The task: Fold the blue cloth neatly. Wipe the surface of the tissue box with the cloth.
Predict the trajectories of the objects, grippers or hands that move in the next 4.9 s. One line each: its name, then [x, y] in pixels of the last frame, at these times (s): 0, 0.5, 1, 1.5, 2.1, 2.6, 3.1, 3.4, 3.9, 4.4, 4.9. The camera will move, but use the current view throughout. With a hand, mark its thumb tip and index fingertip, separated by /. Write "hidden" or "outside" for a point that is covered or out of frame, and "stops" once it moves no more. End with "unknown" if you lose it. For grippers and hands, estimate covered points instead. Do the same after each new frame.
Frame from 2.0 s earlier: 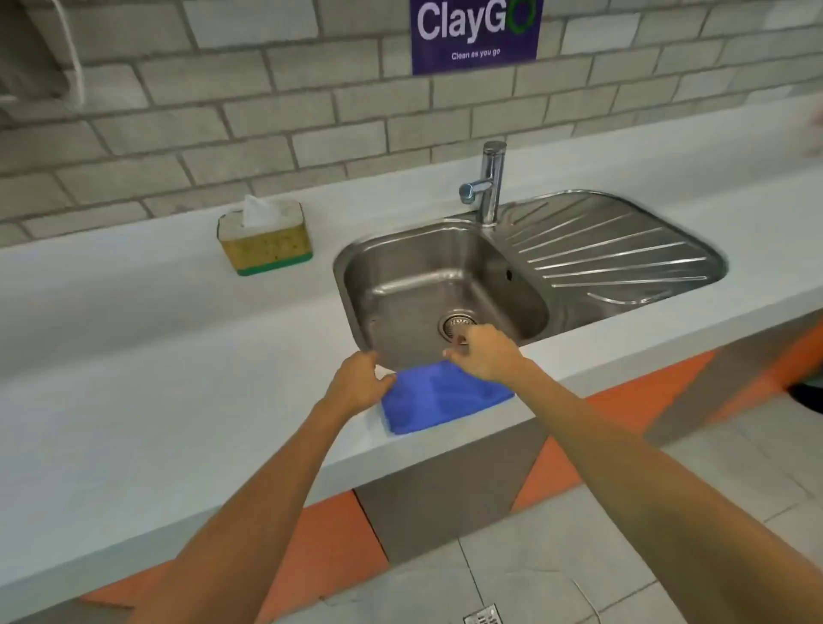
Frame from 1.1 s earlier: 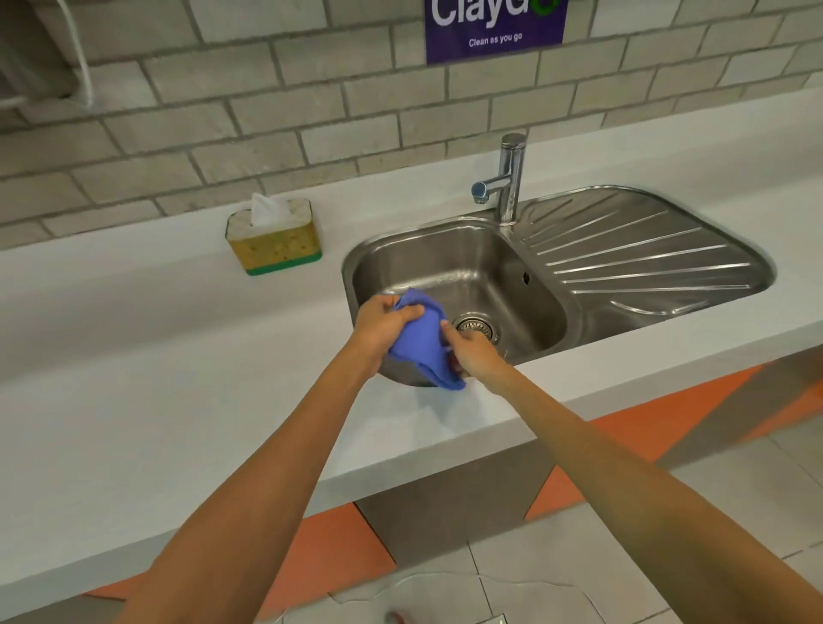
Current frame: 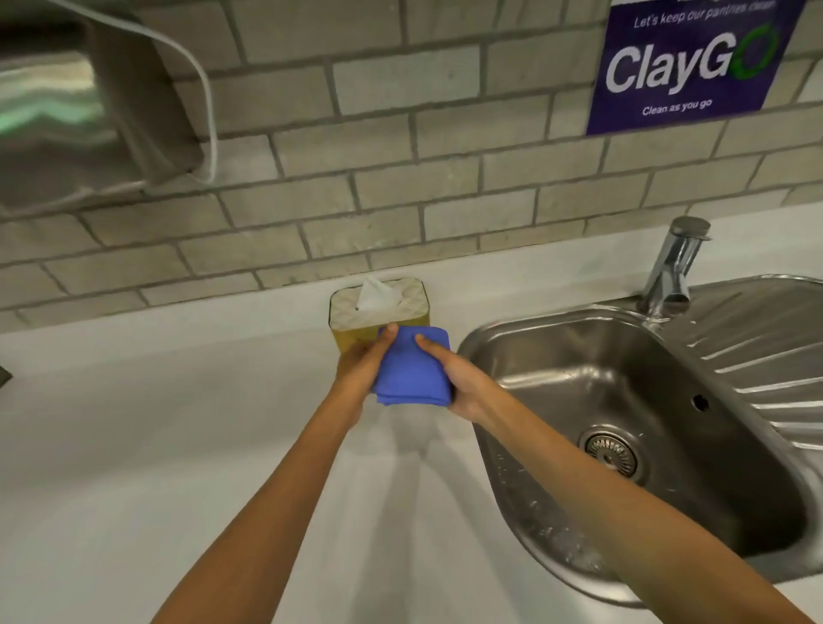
blue cloth: [413, 367] [323, 382] [317, 327] [313, 356] [312, 355] [341, 343] [344, 348] [340, 339] [352, 346] [371, 362] [372, 367]
yellow tissue box with green base: [379, 316] [379, 316] [382, 319] [388, 356] [394, 380] [401, 361] [404, 364] [401, 362] stops
left hand: [396, 324]/[402, 342] [310, 369]/[321, 371] [328, 318]/[335, 329] [326, 343]/[325, 354] [324, 338]/[325, 367] [328, 332]/[336, 333] [351, 350]/[336, 324] [366, 336]/[359, 315] [384, 351]/[377, 328] [398, 375]/[393, 351] [400, 379]/[395, 354]
right hand: [413, 338]/[403, 352] [434, 318]/[437, 331] [420, 315]/[421, 307] [427, 343]/[440, 335] [436, 346]/[447, 345] [430, 326]/[418, 345] [426, 331]/[419, 347] [424, 332]/[424, 350] stops

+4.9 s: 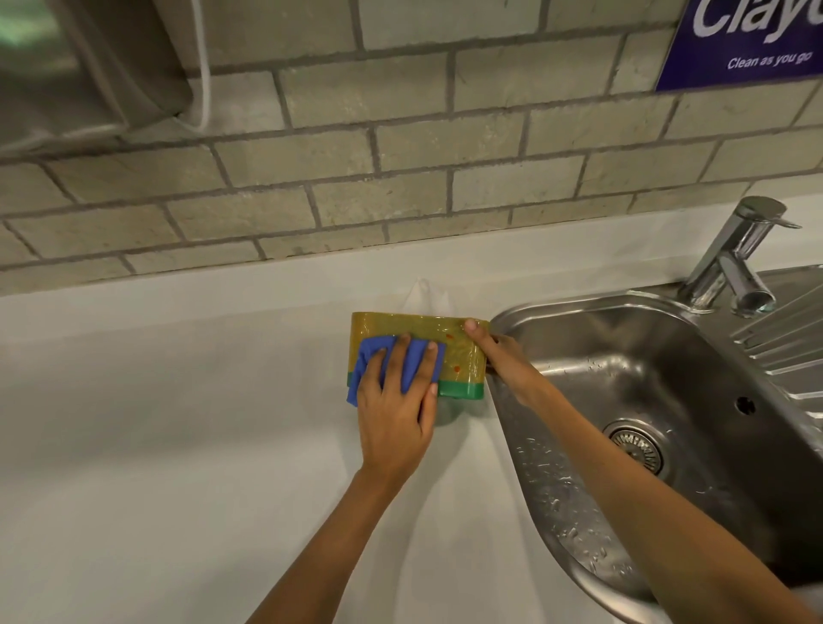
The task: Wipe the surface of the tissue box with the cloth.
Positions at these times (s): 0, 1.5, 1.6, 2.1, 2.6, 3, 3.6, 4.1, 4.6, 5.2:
blue cloth: [397, 364] [413, 358] [379, 342] [358, 330] [438, 370] [352, 331] [380, 374] [357, 381] [345, 394] [333, 383]
yellow tissue box with green base: [419, 355] [421, 354] [420, 352] [418, 352] [417, 347] [411, 349] [406, 345] [399, 349] [391, 360] [398, 356]
left hand: [427, 377]/[421, 346] [441, 366]/[428, 339] [405, 345]/[391, 330] [372, 330]/[358, 307] [476, 384]/[470, 346] [375, 330]/[356, 305] [386, 365]/[356, 355] [359, 358]/[342, 364] [366, 372]/[328, 377] [347, 356]/[327, 356]
right hand: [463, 325]/[452, 344] [465, 332]/[456, 345] [463, 332]/[455, 348] [456, 331]/[453, 345] [464, 323]/[449, 343] [444, 329]/[446, 341] [402, 343]/[456, 325] [418, 365]/[446, 346] [402, 409]/[429, 378] [489, 334]/[494, 326]

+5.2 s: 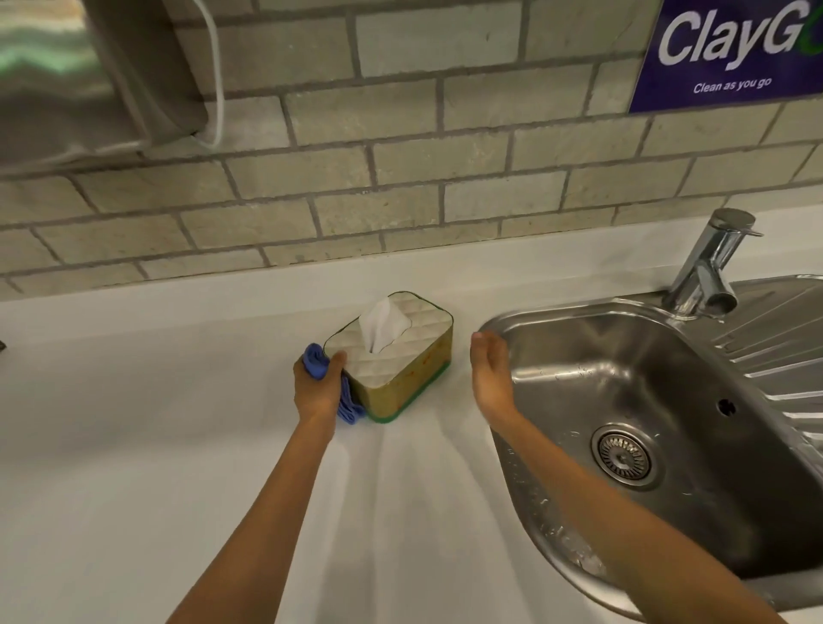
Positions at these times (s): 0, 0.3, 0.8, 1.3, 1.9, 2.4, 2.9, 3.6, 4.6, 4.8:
blue cloth: [329, 380] [342, 394] [338, 387] [334, 405] [329, 444] [317, 444] [342, 445] [331, 361] [398, 348] [380, 358]
yellow tissue box with green base: [391, 355] [392, 352] [401, 361] [413, 379] [431, 366] [432, 365] [431, 364] [430, 367] [417, 373] [417, 371]
left hand: [343, 353]/[325, 355] [350, 369]/[332, 365] [349, 355]/[329, 351] [357, 349]/[355, 368] [327, 418]/[333, 430] [281, 404]/[277, 408] [383, 459]/[344, 422] [327, 351]/[323, 336] [428, 356]/[416, 333] [396, 360]/[383, 339]
right hand: [475, 333]/[482, 327] [454, 318]/[450, 317] [448, 326]/[452, 328] [447, 328]/[455, 350] [472, 321]/[454, 341] [473, 319]/[456, 341] [472, 319]/[454, 342] [465, 326]/[455, 343] [457, 338]/[445, 351] [455, 337]/[448, 351]

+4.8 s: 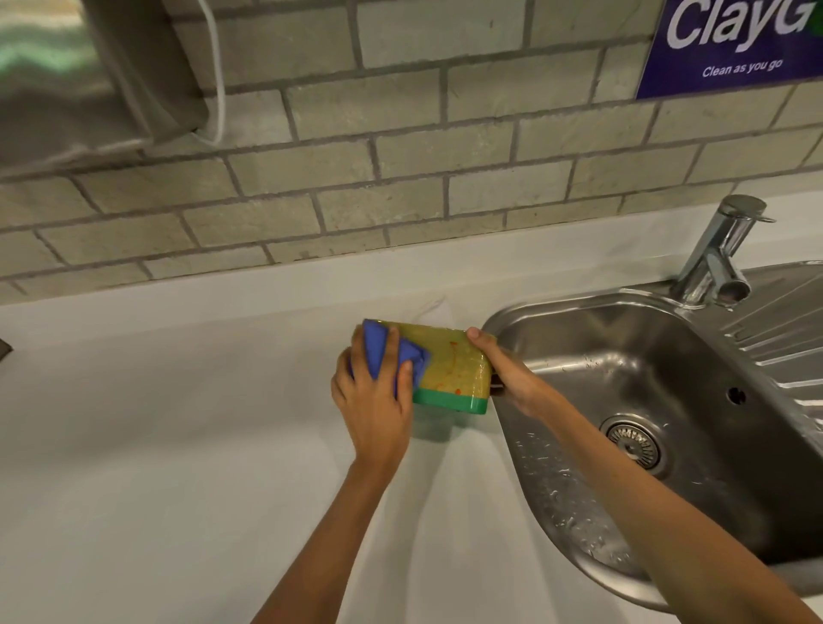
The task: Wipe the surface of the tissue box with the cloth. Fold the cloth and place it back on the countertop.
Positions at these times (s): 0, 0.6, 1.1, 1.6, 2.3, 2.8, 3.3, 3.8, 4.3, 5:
blue cloth: [388, 354] [398, 337] [409, 342] [430, 368] [412, 369] [401, 356] [351, 377] [350, 387] [424, 448] [512, 481]
yellow tissue box with green base: [426, 367] [424, 365] [421, 364] [419, 361] [413, 354] [415, 342] [392, 347] [401, 349] stops
left hand: [405, 356]/[391, 335] [425, 338]/[409, 315] [432, 344]/[415, 316] [445, 370]/[431, 345] [441, 366]/[404, 342] [427, 358]/[394, 325] [376, 346]/[338, 362] [356, 373]/[345, 377] [425, 431]/[432, 453] [512, 518]/[499, 507]
right hand: [464, 332]/[456, 345] [461, 336]/[458, 351] [472, 332]/[450, 349] [469, 336]/[453, 358] [448, 329]/[448, 353] [444, 315]/[451, 334] [415, 374]/[430, 354] [408, 397]/[422, 371] [425, 457]/[418, 461] [622, 510]/[602, 492]

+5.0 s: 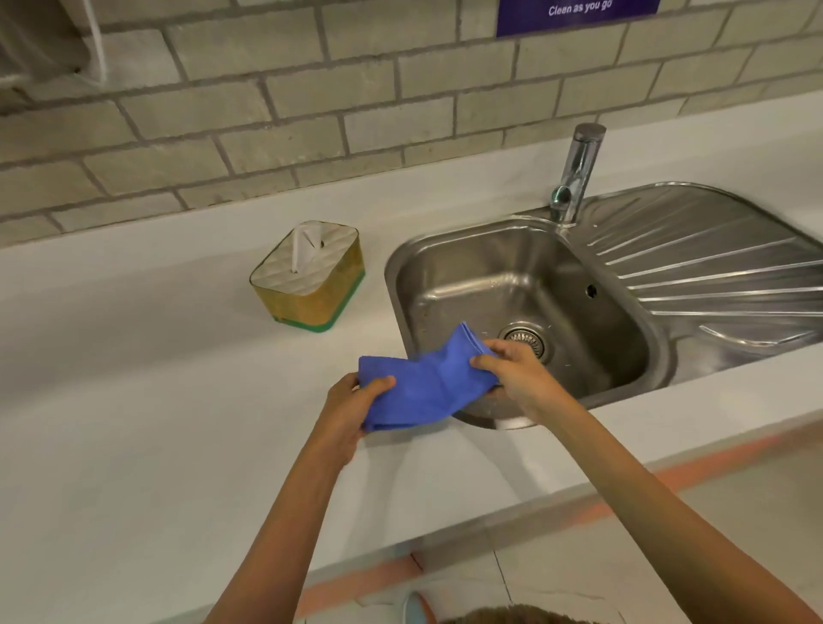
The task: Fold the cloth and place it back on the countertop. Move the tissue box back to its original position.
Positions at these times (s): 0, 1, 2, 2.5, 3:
blue cloth: [426, 383] [498, 444] [529, 469] [529, 469] hidden
yellow tissue box with green base: [309, 275] [309, 275] [312, 277] [319, 273] [320, 247]
left hand: [390, 378]/[386, 377] [468, 446]/[432, 415] [294, 301]/[306, 301] [274, 275]/[283, 278] [261, 231]/[272, 237]
right hand: [470, 361]/[460, 354] [581, 439]/[599, 411] [380, 248]/[386, 270] [354, 235]/[366, 231] [345, 230]/[357, 227]

